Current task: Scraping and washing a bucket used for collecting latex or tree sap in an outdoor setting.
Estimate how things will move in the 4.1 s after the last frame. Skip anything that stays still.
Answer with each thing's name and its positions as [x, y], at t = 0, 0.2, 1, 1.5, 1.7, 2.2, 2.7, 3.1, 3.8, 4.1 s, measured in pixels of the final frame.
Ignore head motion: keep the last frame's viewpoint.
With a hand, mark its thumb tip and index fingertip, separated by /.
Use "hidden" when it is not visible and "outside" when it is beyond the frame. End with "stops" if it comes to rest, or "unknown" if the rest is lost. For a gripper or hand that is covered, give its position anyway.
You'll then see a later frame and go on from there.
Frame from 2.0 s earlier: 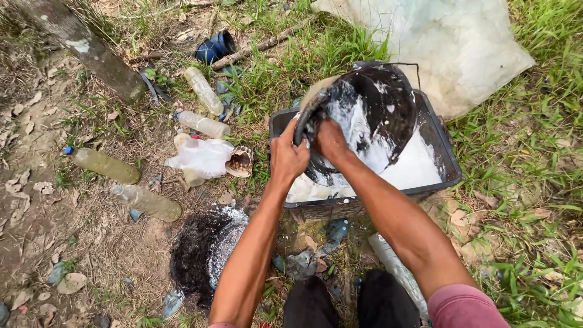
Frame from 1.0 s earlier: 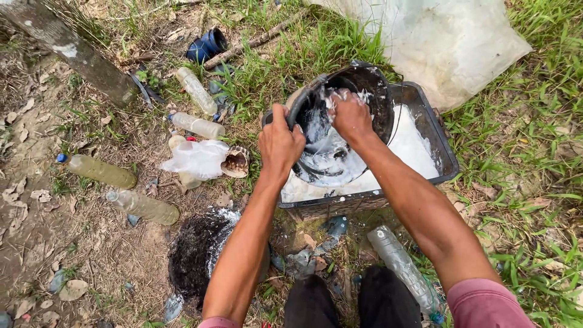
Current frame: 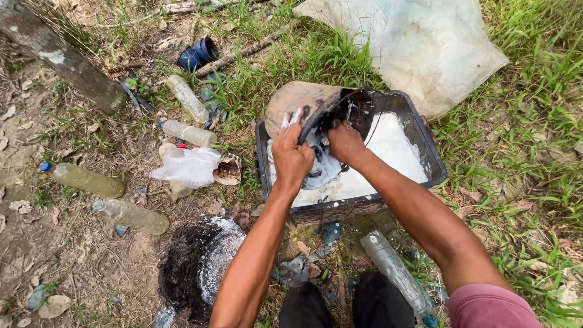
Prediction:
black bucket with wire handle: [319, 128] [312, 128] [334, 111] [337, 109] [337, 111] [341, 111] [348, 110] [353, 113] [359, 124] [350, 113]
left hand: [298, 140]/[300, 134] [293, 141]/[298, 119] [297, 142]/[300, 118] [296, 142]/[298, 117] [297, 144]/[301, 119] [297, 141]/[299, 115] [296, 136]/[299, 112] [308, 138]/[313, 124] [307, 147]/[317, 126] [310, 148]/[318, 137]
right hand: [336, 140]/[333, 135] [341, 119]/[338, 109] [321, 142]/[323, 135] [334, 113]/[335, 111] [325, 129]/[324, 121] [330, 127]/[333, 120] [330, 116]/[336, 103] [333, 124]/[336, 112] [335, 137]/[334, 126] [336, 133]/[336, 120]

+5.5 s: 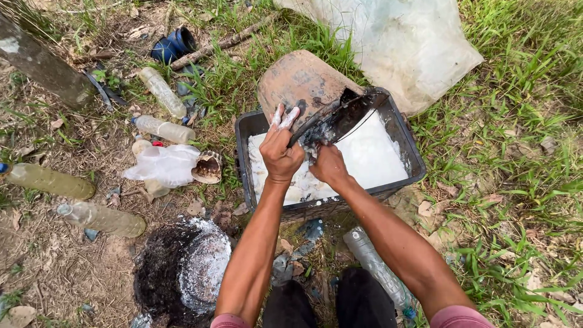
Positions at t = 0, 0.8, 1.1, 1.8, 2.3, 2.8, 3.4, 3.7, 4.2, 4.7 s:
black bucket with wire handle: [312, 100] [317, 107] [320, 106] [313, 106] [314, 105] [309, 107] [307, 108] [303, 106] [290, 112] [285, 110]
white lump of coagulated latex: hidden hidden hidden hidden [302, 172] [324, 166] [320, 168] [332, 166] [341, 149] [329, 165]
left hand: [289, 139]/[296, 122] [280, 143]/[283, 125] [283, 146]/[286, 140] [282, 144]/[283, 140] [277, 138]/[279, 121] [278, 142]/[277, 117] [277, 144]/[277, 121] [263, 137]/[261, 123] [271, 155]/[260, 141] [273, 160]/[260, 144]
right hand: [315, 164]/[319, 148] [319, 127]/[322, 111] [302, 140]/[299, 121] [315, 183]/[303, 162] [300, 176]/[295, 160] [320, 173]/[320, 152] [316, 168]/[316, 157] [328, 163]/[326, 151] [334, 150]/[333, 141] [321, 161]/[321, 153]

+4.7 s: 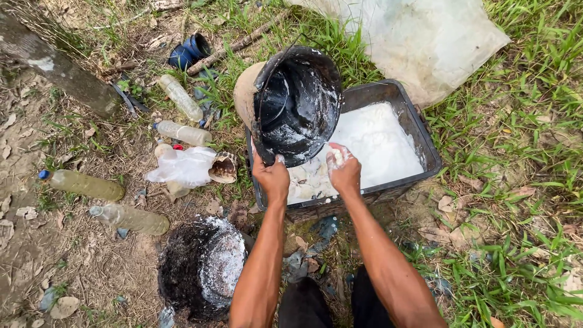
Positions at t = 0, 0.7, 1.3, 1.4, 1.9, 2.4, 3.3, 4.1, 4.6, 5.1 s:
black bucket with wire handle: [290, 105] [340, 110] [328, 117] [333, 119] [330, 129] [325, 124] [339, 119] [331, 115] [331, 108] [301, 141]
white lump of coagulated latex: [335, 158] [322, 135] [312, 117] [300, 125] [304, 161] [334, 156] hidden [329, 158] [329, 151] [329, 144]
left hand: [279, 155]/[267, 139] [296, 161]/[300, 147] [288, 159]/[282, 139] [290, 157]/[287, 142] [298, 167]/[291, 149] [284, 167]/[280, 169] [297, 153]/[297, 157] [293, 159]/[293, 157] [295, 160]/[294, 157] [262, 139]/[264, 130]
right hand: [327, 154]/[328, 146] [319, 139]/[318, 125] [316, 132]/[308, 118] [310, 135]/[302, 123] [308, 164]/[291, 161] [344, 167]/[333, 161] [319, 126]/[318, 116] [340, 170]/[320, 157] [331, 158]/[329, 151] [330, 149]/[324, 139]

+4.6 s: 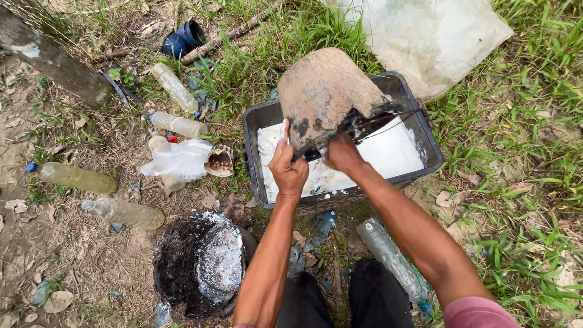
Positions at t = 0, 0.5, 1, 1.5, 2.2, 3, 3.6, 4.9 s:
black bucket with wire handle: [332, 102] [300, 136] [328, 136] [331, 144] [336, 142] [324, 137] [322, 132] [314, 144]
white lump of coagulated latex: [328, 147] [329, 139] hidden hidden [317, 145] [327, 148] [334, 151] [342, 140]
left hand: [294, 156]/[292, 154] [259, 134]/[261, 124] [281, 157]/[286, 152] [286, 158]/[290, 143] [292, 159]/[299, 138] [304, 150]/[304, 148] [306, 150]/[310, 137] [308, 154]/[313, 157]
right hand: [330, 152]/[328, 145] [329, 144]/[323, 133] [302, 138]/[303, 129] [310, 137]/[310, 131] [325, 148]/[323, 138] [347, 136]/[347, 130] [344, 159]/[344, 151] [349, 150]/[347, 140]

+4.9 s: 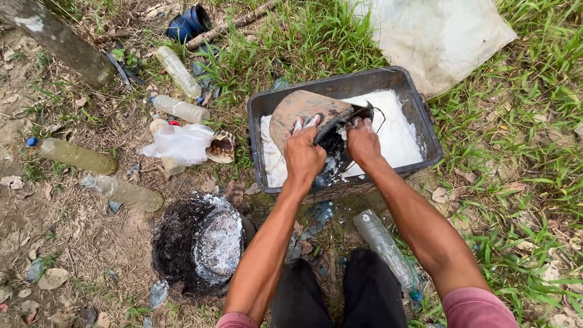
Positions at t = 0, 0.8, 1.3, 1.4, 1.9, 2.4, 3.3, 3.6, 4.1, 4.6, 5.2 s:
black bucket with wire handle: [317, 133] [304, 110] [307, 98] [315, 93] [310, 83] [308, 92] [305, 92] [304, 99] [292, 117] [299, 132] [303, 138]
white lump of coagulated latex: [343, 132] [315, 150] [315, 135] hidden hidden hidden hidden hidden [344, 132] [370, 86] [359, 171]
left hand: [311, 142]/[315, 145] [291, 131]/[294, 120] [288, 134]/[294, 118] [295, 137]/[298, 131] [291, 130]/[291, 130] [289, 135]/[291, 133] [290, 134]/[296, 124] [290, 128]/[297, 114] [259, 135]/[258, 119] [256, 154]/[255, 156] [266, 154]/[267, 152]
right hand: [350, 143]/[348, 133] [318, 155]/[317, 139] [312, 143]/[312, 125] [315, 126]/[317, 110] [318, 139]/[317, 124] [313, 156]/[310, 139] [311, 143]/[313, 129] [328, 118]/[329, 111] [336, 134]/[338, 125] [368, 84]/[371, 72] [359, 167]/[347, 157]

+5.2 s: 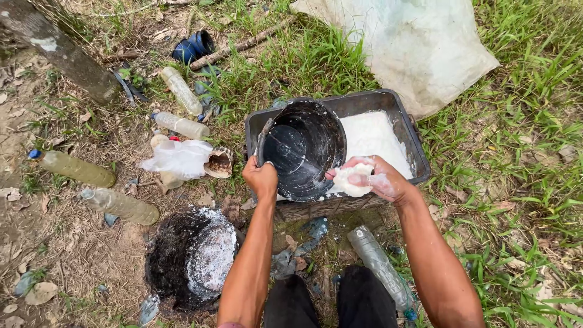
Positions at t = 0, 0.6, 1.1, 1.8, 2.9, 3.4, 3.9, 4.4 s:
black bucket with wire handle: [302, 149] [299, 152] [318, 157] [320, 162] [329, 165] [344, 164] [343, 164] [348, 162]
white lump of coagulated latex: [353, 179] [382, 147] [329, 106] [364, 120] [370, 120] [368, 143] [362, 159] [354, 195]
left hand: [266, 163]/[267, 162] [266, 165]/[267, 165] [277, 168]/[277, 172] [278, 171]/[279, 172] [286, 166]/[287, 166] [311, 146]/[314, 143] [326, 140]/[329, 135] [326, 139]/[334, 133]
right hand: [353, 174]/[342, 166] [378, 149]/[367, 137] [326, 109]/[326, 100] [362, 124]/[362, 118] [366, 118]/[368, 108] [380, 152]/[365, 136] [365, 175]/[363, 165] [353, 202]/[349, 199]

